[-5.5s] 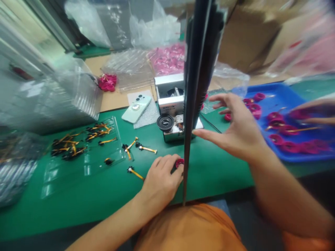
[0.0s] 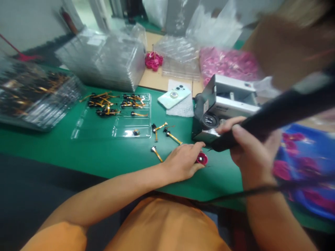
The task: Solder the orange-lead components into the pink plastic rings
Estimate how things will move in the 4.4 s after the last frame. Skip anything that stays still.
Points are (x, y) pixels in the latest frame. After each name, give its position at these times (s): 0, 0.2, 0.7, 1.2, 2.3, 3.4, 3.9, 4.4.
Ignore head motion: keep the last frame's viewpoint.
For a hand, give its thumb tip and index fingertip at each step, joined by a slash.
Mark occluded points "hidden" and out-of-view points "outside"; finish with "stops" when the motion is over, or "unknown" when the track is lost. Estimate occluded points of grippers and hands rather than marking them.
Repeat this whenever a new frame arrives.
black electric screwdriver: (277, 112) (266, 101) (266, 101) (266, 101) (266, 101) (280, 115) (274, 126) (267, 137)
pink plastic ring: (202, 159) (202, 161) (312, 159) hidden hidden hidden hidden hidden
pink plastic ring: hidden hidden (280, 168) (284, 169) (204, 163) (201, 162) (200, 160) (199, 160)
black component with orange lead: (157, 153) (157, 154) (159, 156) (162, 154) hidden (201, 173) (202, 172) (205, 171)
left hand: (203, 167)/(205, 148) (173, 147)/(177, 140) (153, 151)/(161, 151) (162, 151)/(171, 151) (200, 165)/(200, 169) (201, 168)/(197, 166) stops
right hand: (227, 131)/(242, 122) (209, 151)/(222, 143) (287, 152)/(294, 155) (276, 174)/(275, 174) (192, 167)/(199, 167) (249, 129)/(244, 141) unknown

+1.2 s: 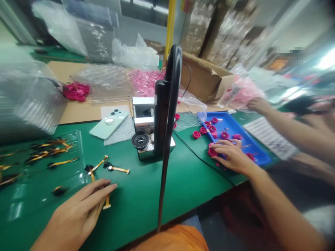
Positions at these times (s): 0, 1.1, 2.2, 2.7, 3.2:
black electric screwdriver: (162, 119) (162, 119) (175, 124) (173, 134) (171, 145)
pink plastic ring: (213, 150) (151, 183) (148, 184) stops
black component with orange lead: (107, 197) hidden (159, 190) (159, 189) (162, 186)
left hand: (103, 196)/(116, 188) (150, 186)/(154, 189) (154, 187)/(153, 187) (153, 186)/(152, 186) (156, 187)/(154, 184)
right hand: (213, 154)/(213, 155) (147, 191)/(152, 187) (158, 144)/(164, 152) unknown

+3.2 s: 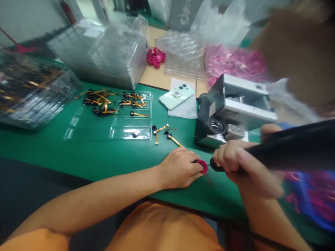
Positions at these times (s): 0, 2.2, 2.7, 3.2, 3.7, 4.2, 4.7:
black electric screwdriver: (288, 149) (275, 154) (274, 156) (301, 137) (312, 103) stops
pink plastic ring: (202, 167) (201, 166) (201, 167) (202, 166) (202, 166) outside hidden
black component with orange lead: (174, 139) (174, 139) (174, 139) (174, 139) (176, 142) (177, 145) (193, 164)
left hand: (204, 175)/(199, 170) (204, 174)/(204, 158) (203, 175)/(205, 155) (203, 175)/(205, 157) (156, 133)/(164, 136) (176, 146)/(177, 144) (190, 162)/(190, 168)
right hand: (233, 150)/(241, 157) (223, 151)/(228, 172) (218, 154)/(221, 176) (249, 135)/(243, 144) (193, 169)/(195, 164) (324, 161)/outside (262, 151)/(264, 152)

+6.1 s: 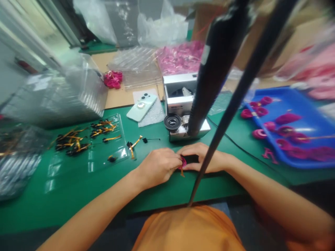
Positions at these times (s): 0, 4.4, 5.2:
black electric screwdriver: (212, 73) (207, 117) (207, 104)
pink plastic ring: (182, 162) (174, 159) (173, 159)
left hand: (181, 163)/(181, 169) (183, 163)/(179, 151) (184, 163)/(179, 151)
right hand: (182, 168)/(179, 166) (159, 142)/(185, 150) unknown

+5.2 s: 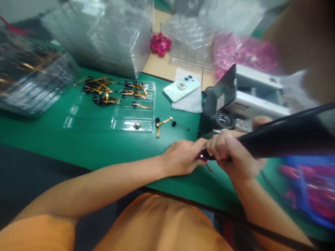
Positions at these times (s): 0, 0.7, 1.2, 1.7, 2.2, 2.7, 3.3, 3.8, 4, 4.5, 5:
black electric screwdriver: (320, 116) (326, 104) stops
pink plastic ring: (203, 155) (205, 158) (319, 174) hidden hidden hidden hidden hidden hidden hidden hidden
pink plastic ring: hidden (317, 179) (296, 170) (285, 165) (278, 162) (222, 175) (228, 175) (213, 174) (212, 174) (214, 178) (229, 179)
black component with orange lead: (180, 125) (184, 127) (185, 141) (198, 160) (202, 164) (220, 181) (219, 187) (207, 182) (207, 182) (212, 193) (236, 203)
left hand: (204, 163)/(205, 149) (181, 128)/(177, 127) (182, 134)/(183, 134) (192, 149)/(195, 150) (195, 154)/(199, 157) (222, 179)/(226, 179) (224, 183)/(230, 185) (212, 179)/(213, 184) (211, 179)/(211, 182) (211, 182)/(216, 182) (227, 187)/(233, 183)

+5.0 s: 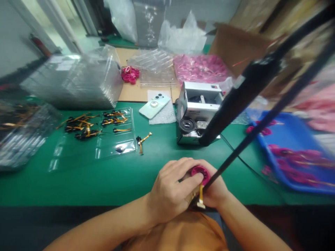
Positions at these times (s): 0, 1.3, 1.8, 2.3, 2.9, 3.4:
black electric screwdriver: (236, 103) (242, 120) (233, 124) (224, 127) (240, 112) (253, 99)
pink plastic ring: (199, 175) (185, 160) stops
black component with orange lead: (201, 194) (188, 169) stops
left hand: (198, 182)/(203, 177) (187, 164)/(187, 164) stops

